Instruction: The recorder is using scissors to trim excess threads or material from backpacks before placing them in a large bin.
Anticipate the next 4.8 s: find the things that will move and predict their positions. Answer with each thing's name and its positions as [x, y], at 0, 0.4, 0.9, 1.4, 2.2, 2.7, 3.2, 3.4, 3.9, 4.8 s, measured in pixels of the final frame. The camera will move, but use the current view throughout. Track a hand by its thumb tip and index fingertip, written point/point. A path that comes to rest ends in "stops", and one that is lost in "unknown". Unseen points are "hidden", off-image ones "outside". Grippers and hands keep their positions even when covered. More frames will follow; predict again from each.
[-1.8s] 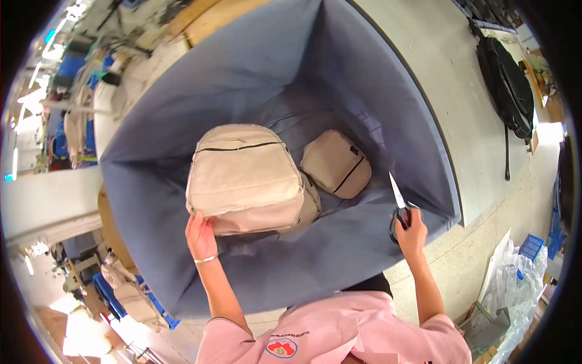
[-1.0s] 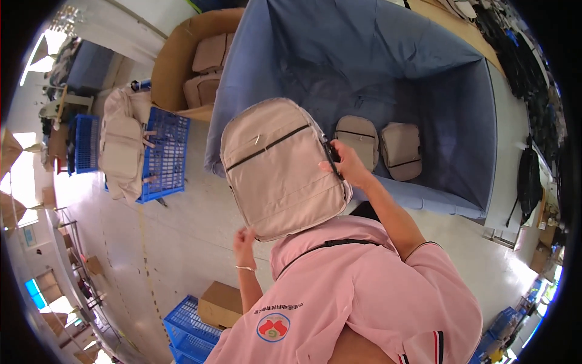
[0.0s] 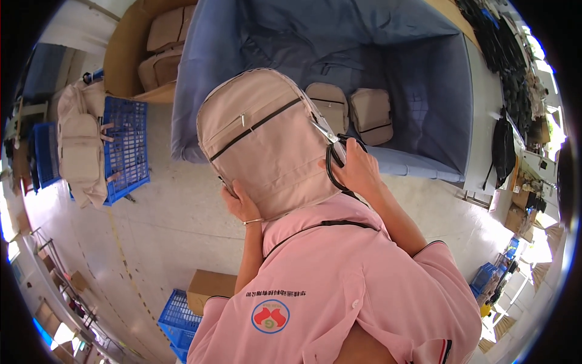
black-handled scissors: [334, 143] [332, 143] [330, 141] [327, 135] [318, 157] [274, 250] [292, 207] [312, 208] [345, 159] [350, 139]
beige backpack: [268, 146] [268, 146] [268, 145] [269, 144] [261, 145] [249, 170] [250, 149] [247, 174] [247, 237] [278, 199]
left hand: [234, 182]/[228, 183] [235, 181]/[227, 182] [236, 181]/[229, 181] [236, 181]/[229, 181] [231, 186]/[228, 186] [276, 214]/[279, 203] [257, 216]/[263, 203] [211, 232]/[211, 223] [160, 284]/[160, 269] [165, 180]/[179, 170]
right hand: [321, 162]/[349, 153] [323, 161]/[348, 156] [319, 158]/[346, 155] [318, 149]/[343, 148] [315, 173]/[323, 161] [284, 245]/[290, 238] [301, 219]/[303, 207] [313, 218]/[319, 204] [341, 179]/[359, 155] [354, 159]/[374, 129]

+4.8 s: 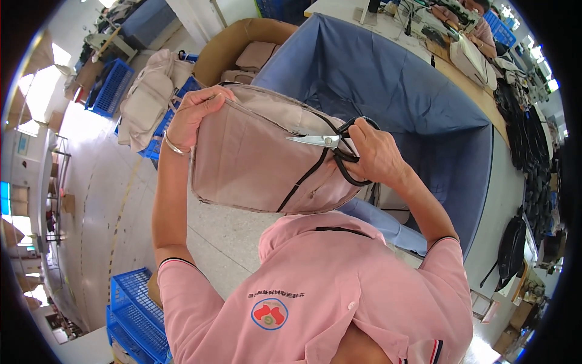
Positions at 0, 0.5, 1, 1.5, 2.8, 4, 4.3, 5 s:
black-handled scissors: [336, 143] [334, 143] [318, 138] [304, 130] [379, 168] [440, 246] [437, 249] [434, 242]
beige backpack: [271, 153] [272, 152] [267, 151] [262, 152] [223, 15] hidden hidden hidden
beige backpack: [391, 200] [391, 200] [391, 200] [391, 200] [391, 200] [391, 200] [391, 200] [407, 179]
left hand: [222, 97]/[229, 102] [224, 96]/[232, 99] [224, 97]/[231, 100] [213, 97]/[220, 100] [199, 41]/[198, 41] [357, 199]/[355, 201] [369, 193]/[365, 192] [403, 184]/[400, 182]
right hand: [338, 163]/[354, 138] [333, 162]/[351, 146] [317, 159]/[337, 140] [299, 150]/[319, 126] [365, 174]/[381, 185] [434, 250]/[441, 247] [432, 253]/[441, 249] [430, 246]/[440, 243]

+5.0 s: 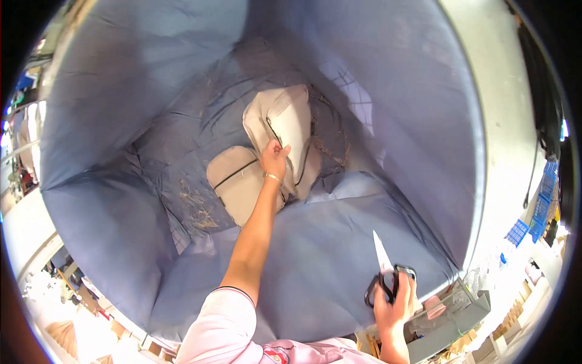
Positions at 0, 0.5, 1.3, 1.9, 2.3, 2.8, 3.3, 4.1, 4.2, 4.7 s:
black-handled scissors: [387, 273] [299, 343] outside outside outside outside [192, 361] [201, 353] [198, 351] [202, 346]
beige backpack: [282, 138] [144, 298] [155, 356] outside outside outside [175, 336] [182, 317] [183, 316] [187, 309]
left hand: [285, 147]/[277, 152] [137, 327]/[126, 325] [144, 358]/[142, 355] outside outside outside [162, 336]/[159, 334] [177, 340]/[182, 338] [177, 339]/[183, 337] [194, 341]/[196, 337]
right hand: [380, 285]/[400, 271] [272, 343]/[305, 342] outside/[157, 363] outside outside outside outside/[200, 361] [205, 360]/[214, 357] [203, 359]/[213, 355] [207, 352]/[217, 351]

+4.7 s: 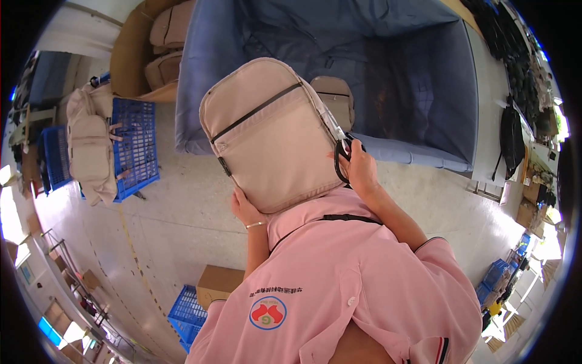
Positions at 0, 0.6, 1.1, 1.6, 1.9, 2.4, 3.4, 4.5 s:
black-handled scissors: [340, 139] [347, 119] [305, 123] [309, 124] [306, 124] [378, 79] [376, 162] [286, 129]
beige backpack: [273, 137] [185, 129] [230, 168] [235, 130] [239, 124] [214, 106] [132, 114] [152, 71]
left hand: [236, 187]/[241, 184] [151, 214]/[149, 206] [156, 183]/[160, 177] [192, 155]/[197, 153] [193, 144]/[198, 143] [121, 121]/[122, 116] [113, 142]/[115, 142] [178, 92]/[178, 90]
right hand: [329, 156]/[351, 152] [344, 139]/[347, 135] [318, 151]/[327, 101] [322, 148]/[337, 112] [322, 146]/[338, 118] [362, 98]/[378, 100] [367, 167]/[376, 173] [275, 135]/[284, 144]

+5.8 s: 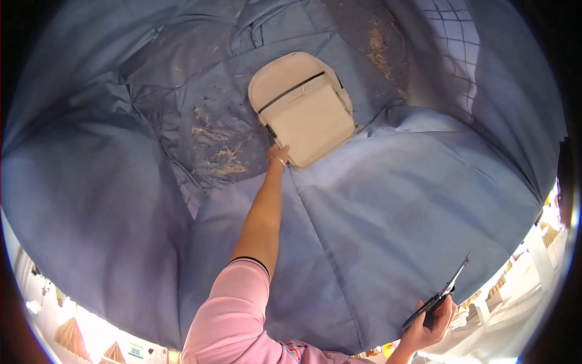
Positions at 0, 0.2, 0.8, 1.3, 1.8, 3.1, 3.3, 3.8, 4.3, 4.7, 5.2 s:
black-handled scissors: [442, 295] [428, 285] outside outside outside outside outside outside [178, 359] outside [172, 352]
beige backpack: [303, 109] [301, 106] outside [145, 360] [148, 344] [152, 363] [153, 359] [156, 347] [145, 316] [146, 317] [126, 308]
left hand: [286, 145]/[283, 146] [295, 141]/[289, 143] outside outside [101, 346]/[99, 344] outside outside [106, 360]/[103, 358] [148, 319]/[142, 315] [175, 320]/[177, 314] [160, 326]/[160, 324]
right hand: [423, 302]/[446, 294] [410, 298]/[435, 288] outside/[404, 358] outside outside outside outside outside [186, 361]/[185, 353] outside [174, 356]/[178, 344]

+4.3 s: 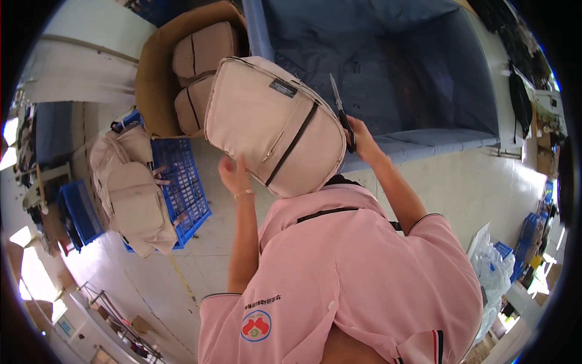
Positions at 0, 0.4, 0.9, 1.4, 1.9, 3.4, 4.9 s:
black-handled scissors: [342, 114] [352, 97] [323, 123] [347, 110] [331, 85] [326, 117] [335, 119]
beige backpack: [275, 126] [273, 129] [254, 115] [211, 149] [236, 211] [270, 160] [271, 145]
left hand: [242, 154]/[230, 154] [261, 177]/[263, 177] [253, 164]/[252, 164] [191, 162]/[188, 163] [167, 209]/[164, 207] [229, 108]/[226, 109] [234, 185]/[235, 183]
right hand: [337, 128]/[336, 126] [339, 109]/[340, 109] [315, 134]/[317, 134] [337, 119]/[339, 123] [321, 102]/[317, 87] [331, 138]/[348, 117] [328, 132]/[334, 134]

